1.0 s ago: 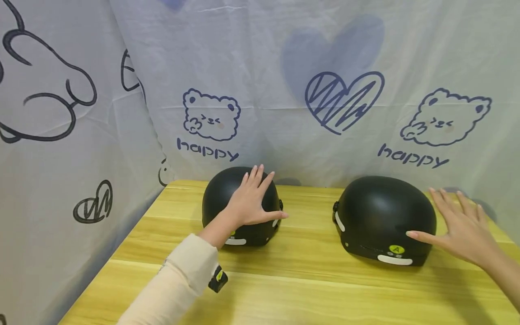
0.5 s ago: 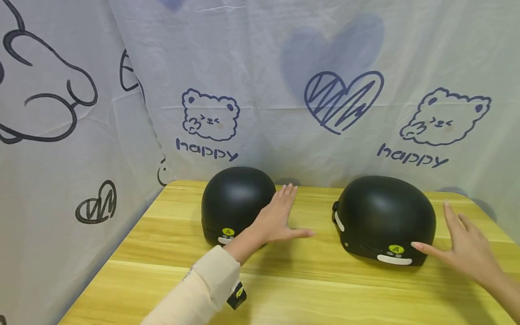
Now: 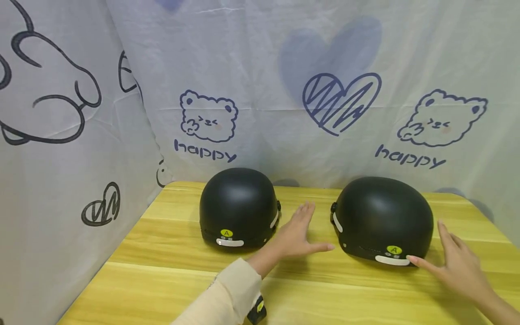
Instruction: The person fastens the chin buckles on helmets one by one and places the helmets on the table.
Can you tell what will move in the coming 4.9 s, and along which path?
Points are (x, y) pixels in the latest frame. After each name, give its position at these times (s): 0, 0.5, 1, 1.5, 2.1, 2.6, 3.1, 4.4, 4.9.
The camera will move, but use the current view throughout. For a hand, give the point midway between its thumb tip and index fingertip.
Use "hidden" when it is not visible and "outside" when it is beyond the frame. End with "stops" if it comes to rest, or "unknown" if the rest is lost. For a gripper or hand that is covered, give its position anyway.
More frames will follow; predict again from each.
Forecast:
black helmet with chin strap: (383, 220) (383, 220) (383, 220) (383, 220) (384, 220) (383, 220) (383, 221) (385, 204) (388, 193)
left hand: (319, 219) (332, 225) (346, 233) stops
right hand: (415, 232) (417, 236) (417, 240) (412, 245) (412, 245) (412, 244) (412, 244) (421, 219) (427, 204)

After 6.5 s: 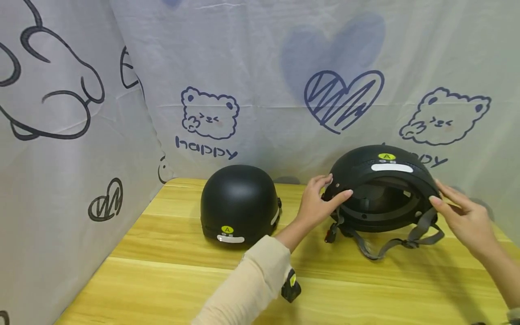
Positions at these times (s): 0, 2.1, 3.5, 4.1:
black helmet with chin strap: (383, 189) (380, 211) (374, 212) (373, 211)
left hand: (335, 182) (329, 180) (325, 191) (323, 189)
right hand: (424, 188) (415, 188) (410, 202) (408, 202)

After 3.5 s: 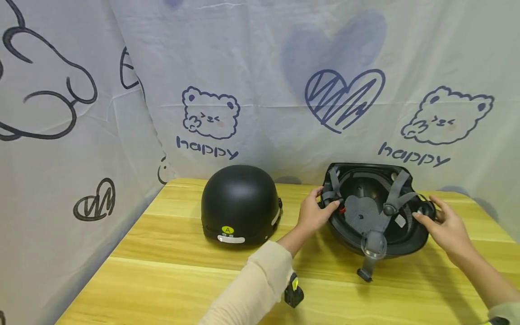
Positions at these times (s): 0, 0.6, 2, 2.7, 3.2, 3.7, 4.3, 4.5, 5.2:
left hand: (325, 191) (323, 189) (335, 205) (343, 215) (336, 220) (334, 221) (337, 220) (339, 216) (340, 204)
right hand: (412, 202) (409, 202) (405, 192) (401, 191) (397, 190) (399, 192) (400, 192) (402, 193) (407, 197)

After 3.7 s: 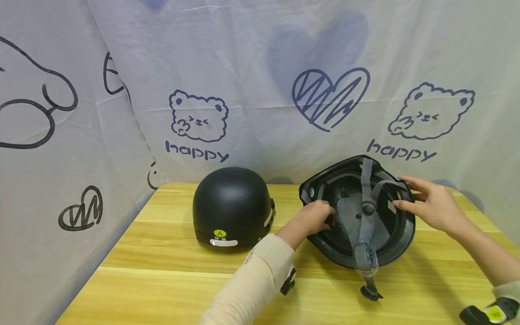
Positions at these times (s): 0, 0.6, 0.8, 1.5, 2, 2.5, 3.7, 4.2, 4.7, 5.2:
left hand: (326, 219) (328, 218) (331, 214) (331, 202) (329, 189) (327, 179) (329, 185) (328, 188) stops
right hand: (387, 188) (388, 188) (390, 188) (395, 192) (397, 198) (395, 199) (376, 192) (345, 229) (341, 253) (340, 266)

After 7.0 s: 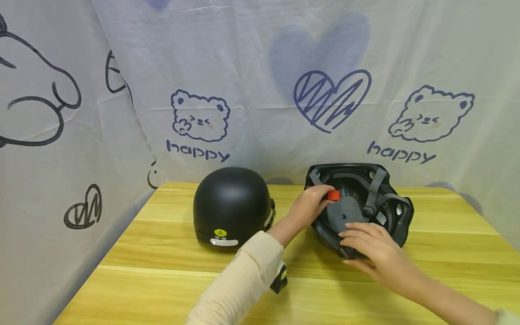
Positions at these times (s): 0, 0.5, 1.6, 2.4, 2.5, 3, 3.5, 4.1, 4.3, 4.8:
left hand: (329, 194) (329, 199) (327, 198) (332, 198) (332, 199) (331, 201) (331, 205) stops
right hand: (335, 248) (353, 213) (356, 197) (349, 197) (349, 197) (345, 205) (345, 207) (342, 210) (339, 211) (342, 207)

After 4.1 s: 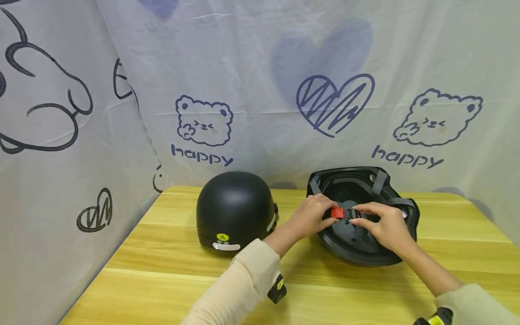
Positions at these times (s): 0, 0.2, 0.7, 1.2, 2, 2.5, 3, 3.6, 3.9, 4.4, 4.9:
black helmet with chin strap: (363, 216) (363, 216) (363, 216) (364, 216) (363, 216) (362, 216) (363, 217) (364, 226) (364, 228) (366, 227) (366, 216)
left hand: (333, 213) (334, 215) (333, 212) (328, 201) (306, 165) (308, 165) (315, 176) (310, 177) (312, 180) (322, 180) (323, 172)
right hand: (346, 214) (342, 215) (345, 212) (354, 199) unknown

